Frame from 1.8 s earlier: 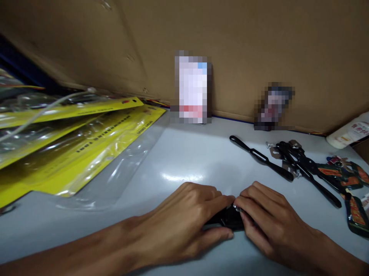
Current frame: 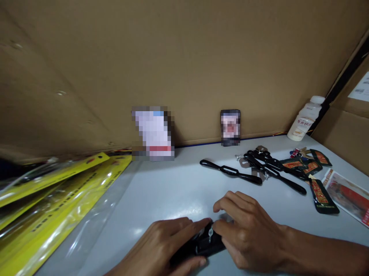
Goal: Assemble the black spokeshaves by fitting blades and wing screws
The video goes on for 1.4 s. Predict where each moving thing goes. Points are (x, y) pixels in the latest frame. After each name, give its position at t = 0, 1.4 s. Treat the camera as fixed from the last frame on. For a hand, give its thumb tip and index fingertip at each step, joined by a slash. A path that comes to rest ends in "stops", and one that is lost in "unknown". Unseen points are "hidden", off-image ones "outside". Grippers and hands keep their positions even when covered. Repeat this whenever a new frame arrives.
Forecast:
right hand: (223, 229)/(217, 236) (220, 237)/(206, 249)

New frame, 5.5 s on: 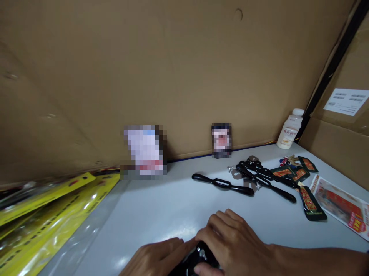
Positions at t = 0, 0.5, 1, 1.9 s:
spokeshave blade with black cap: (199, 256) (201, 256) (200, 257) (196, 263)
right hand: (192, 270)/(196, 245) (195, 263)/(203, 244) (203, 251)/(198, 248) (203, 259)/(190, 253)

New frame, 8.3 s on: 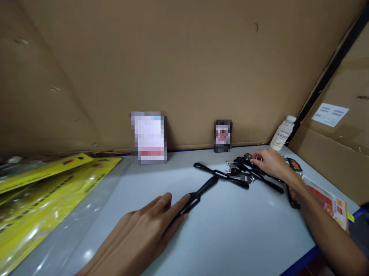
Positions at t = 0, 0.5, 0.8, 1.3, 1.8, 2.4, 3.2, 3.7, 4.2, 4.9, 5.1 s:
black spokeshave body: (189, 202) (177, 187) (177, 185) (184, 179) (180, 181) stops
black spokeshave body: (221, 175) (222, 171) (215, 172) (201, 169) stops
black spokeshave body: (257, 176) (237, 175) (225, 175) (220, 186) (220, 186) (213, 187) (213, 183) (213, 183) (213, 183) (213, 179) (213, 180)
black spokeshave body: hidden hidden hidden (249, 163) (248, 168) (229, 180) (226, 182) (226, 182) (226, 182) (224, 183) (223, 183)
gray slotted steel blade: hidden hidden hidden hidden (248, 158) (248, 158) (243, 166) (240, 170) (248, 169) stops
silver wing screw: hidden hidden hidden (201, 213) hidden hidden hidden (184, 216) hidden hidden hidden
left hand: (181, 211)/(190, 198) (177, 195)/(179, 180) (182, 197)/(184, 178) (186, 199)/(191, 171) (201, 243)/(224, 221) (171, 231)/(210, 216) (192, 214)/(198, 200) (187, 216)/(187, 221) unknown
right hand: (251, 159)/(251, 161) (237, 189)/(235, 179) (230, 194)/(226, 187) (250, 161)/(245, 161) (257, 172)/(251, 169) (229, 177)/(231, 176) (247, 168)/(239, 165) (246, 172)/(242, 170) (249, 161)/(246, 159) (233, 178)/(231, 175) (230, 206)/(219, 188)

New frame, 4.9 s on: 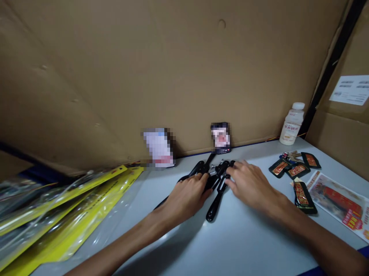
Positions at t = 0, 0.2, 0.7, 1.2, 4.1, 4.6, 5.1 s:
black spokeshave body: (213, 181) (214, 181) (214, 181) (187, 221) hidden hidden (195, 229)
black spokeshave body: (223, 184) (223, 184) (233, 180) (234, 177) (232, 172) stops
gray slotted steel blade: (242, 170) (242, 170) (242, 170) (242, 170) hidden (257, 168) (250, 158)
left hand: (207, 188)/(206, 185) (211, 189)/(210, 183) (210, 189)/(213, 180) (186, 229)/(193, 207) unknown
right hand: (229, 179)/(228, 177) (227, 208)/(217, 190) (239, 202)/(226, 186) (241, 190)/(228, 178) (260, 165)/(255, 160) (256, 173)/(257, 165) (252, 155)/(259, 154)

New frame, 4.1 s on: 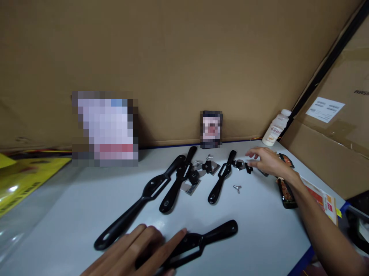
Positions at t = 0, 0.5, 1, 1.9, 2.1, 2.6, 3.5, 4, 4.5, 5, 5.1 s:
black spokeshave body: hidden hidden (183, 249) (192, 251) (191, 249) (191, 252) (188, 256) (189, 257) (190, 259) (191, 257) (191, 256)
gray slotted steel blade: hidden (250, 167) (245, 158) hidden (143, 256) (150, 260) (177, 256) (181, 256) (182, 256) (173, 259) (176, 257)
right hand: (248, 164)/(243, 158) (243, 172)/(245, 163) (245, 154)/(251, 153) (197, 218)/(196, 202) (195, 222)/(202, 212) (190, 234)/(186, 225) (197, 240)/(188, 243) (197, 242)/(191, 245) (187, 262)/(177, 237) (197, 233)/(190, 238) (196, 234)/(191, 241)

